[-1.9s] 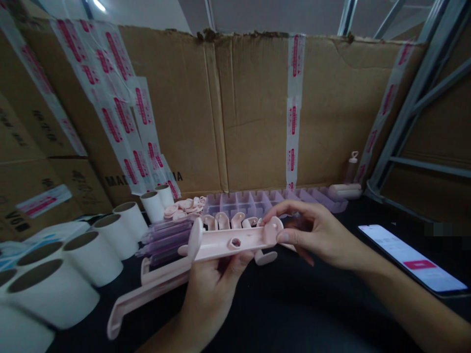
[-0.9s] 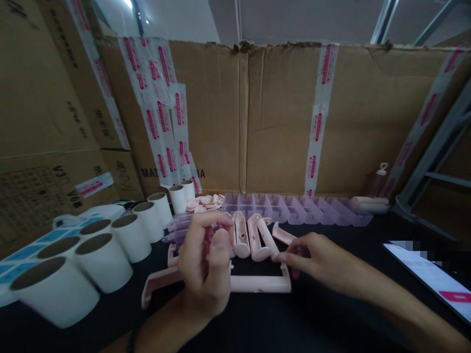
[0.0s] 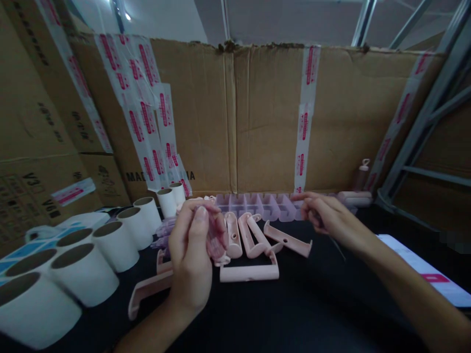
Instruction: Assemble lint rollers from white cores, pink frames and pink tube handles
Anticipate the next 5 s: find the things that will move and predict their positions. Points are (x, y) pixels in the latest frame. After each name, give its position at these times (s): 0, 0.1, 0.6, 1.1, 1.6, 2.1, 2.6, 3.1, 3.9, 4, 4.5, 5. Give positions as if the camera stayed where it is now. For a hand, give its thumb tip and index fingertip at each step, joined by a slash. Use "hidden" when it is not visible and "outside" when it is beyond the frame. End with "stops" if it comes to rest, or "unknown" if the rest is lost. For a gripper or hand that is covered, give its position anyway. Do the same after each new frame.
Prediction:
small screwdriver: (337, 247) (357, 250) (331, 260) (311, 246) stops
translucent pink tube handle: (214, 240) (219, 243) (232, 238) (244, 214) (268, 226) (265, 251) (261, 262) (261, 268) (255, 272) (254, 272) (253, 286) (258, 279)
pink heart-loop handle cap: (223, 261) (227, 266) (242, 268) (272, 218) (288, 219) (275, 247) (273, 258) (275, 266) (271, 272) (271, 271) (273, 288) (274, 279)
left hand: (206, 211)/(217, 215) (213, 206)/(222, 212) (224, 205)/(235, 208) (227, 208)/(227, 213) (255, 228)/(252, 234) (275, 258)/(262, 252) (283, 274)/(257, 272) (291, 284)/(267, 284) (285, 294)/(272, 301) (285, 297)/(272, 298) (294, 339)/(253, 316) (294, 305)/(258, 303)
right hand: (304, 202)/(291, 208) (308, 199)/(301, 207) (295, 226)/(299, 224) (295, 202)/(296, 212) (288, 205)/(285, 225) (280, 232)/(281, 257) (280, 246)/(282, 273) (279, 259)/(281, 281) (277, 278)/(278, 297) (277, 280)/(278, 297) (282, 302)/(286, 315) (281, 277)/(287, 300)

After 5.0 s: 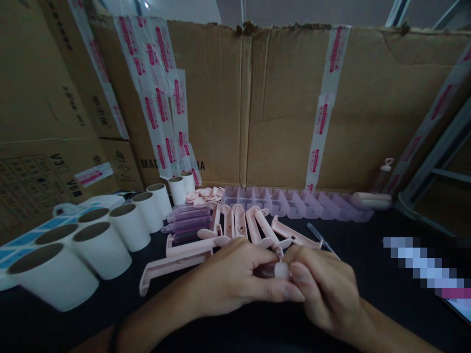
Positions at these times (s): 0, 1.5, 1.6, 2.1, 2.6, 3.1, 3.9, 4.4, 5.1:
translucent pink tube handle: (266, 270) (267, 276) (265, 273) (213, 191) (196, 215) (202, 221) hidden hidden hidden
pink heart-loop handle cap: (282, 272) (289, 281) (287, 275) (297, 218) (284, 217) (281, 222) (217, 183) (211, 182) (203, 180)
left hand: (303, 300)/(263, 293) (304, 313)/(277, 304) (304, 314)/(270, 294) (219, 190)/(218, 187) (199, 220)/(201, 216) (206, 233)/(205, 227) (180, 177)/(184, 185) (170, 176)/(175, 186) (173, 174)/(178, 174)
right hand: (290, 271)/(296, 294) (298, 267)/(296, 292) (298, 269)/(296, 291) (304, 210)/(299, 229) (290, 216)/(287, 230) (287, 220)/(288, 236) (217, 184)/(220, 179) (207, 175)/(210, 168) (409, 167)/(415, 164)

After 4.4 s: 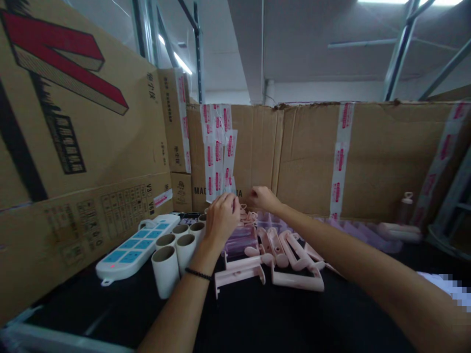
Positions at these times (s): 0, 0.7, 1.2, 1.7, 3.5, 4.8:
pink roller frame with tube handle: (401, 227) (401, 227) (410, 214) (422, 196) (259, 203) (289, 224)
translucent purple roller cover: (398, 235) (398, 235) (406, 221) (415, 205) hidden (386, 222)
white lint roll: hidden hidden hidden (409, 207) (272, 210) (294, 239)
left hand: (236, 200)/(237, 207) (237, 198)/(239, 199) (238, 199)/(240, 200) (248, 201)/(250, 201) (264, 200)/(260, 201) (295, 221)/(288, 225)
right hand: (250, 199)/(251, 193) (435, 198)/(441, 196) unknown

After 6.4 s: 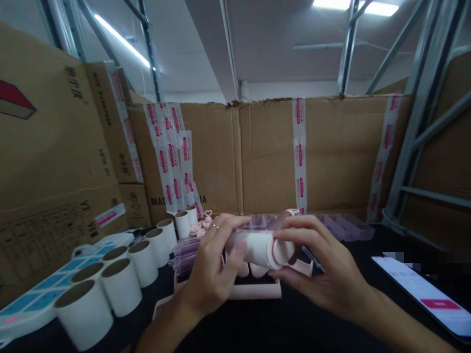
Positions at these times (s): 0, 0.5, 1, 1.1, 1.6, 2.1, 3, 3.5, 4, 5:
pink roller frame with tube handle: (281, 245) (260, 234) (271, 257) (272, 257) (272, 256) (290, 256) (321, 246) (328, 258) (323, 259) (323, 259)
white lint roll: (255, 248) (246, 239) (252, 250) (251, 252) (249, 254) (260, 252) (238, 243) (243, 245) (255, 246) (254, 259)
round pink roller end cap: hidden hidden hidden hidden (262, 252) (274, 242) hidden hidden hidden (273, 254)
left hand: (248, 244)/(256, 226) (258, 249)/(256, 217) (258, 261)/(271, 242) (258, 257)/(271, 243) (263, 270)/(262, 241) (260, 265)/(266, 226) (243, 230)/(238, 220) (246, 232)/(242, 224) (264, 248)/(261, 231) (264, 266)/(271, 253)
right hand: (276, 269)/(276, 242) (267, 248)/(258, 227) (282, 258)/(258, 238) (280, 261)/(261, 241) (275, 264)/(266, 254) (273, 265)/(280, 257) (302, 219)/(306, 229) (314, 239)/(317, 240) (292, 228)/(285, 222) (277, 260)/(261, 242)

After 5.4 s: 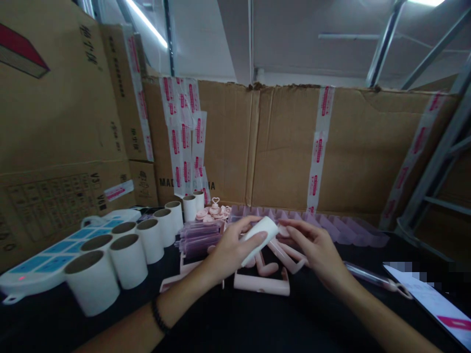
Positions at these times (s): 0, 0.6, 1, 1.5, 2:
white lint roll: (257, 240) (193, 203) (194, 198) (197, 192) (198, 194)
round pink roller end cap: (282, 230) (223, 211) hidden hidden hidden
left hand: (268, 232)/(267, 222) (190, 195)/(198, 197) (193, 191)/(193, 195) (199, 188)/(192, 188) (201, 189)/(194, 191)
right hand: (287, 227)/(280, 223) (222, 202)/(225, 200) (209, 200)/(211, 199) (210, 198)/(209, 195) (209, 196)/(207, 195)

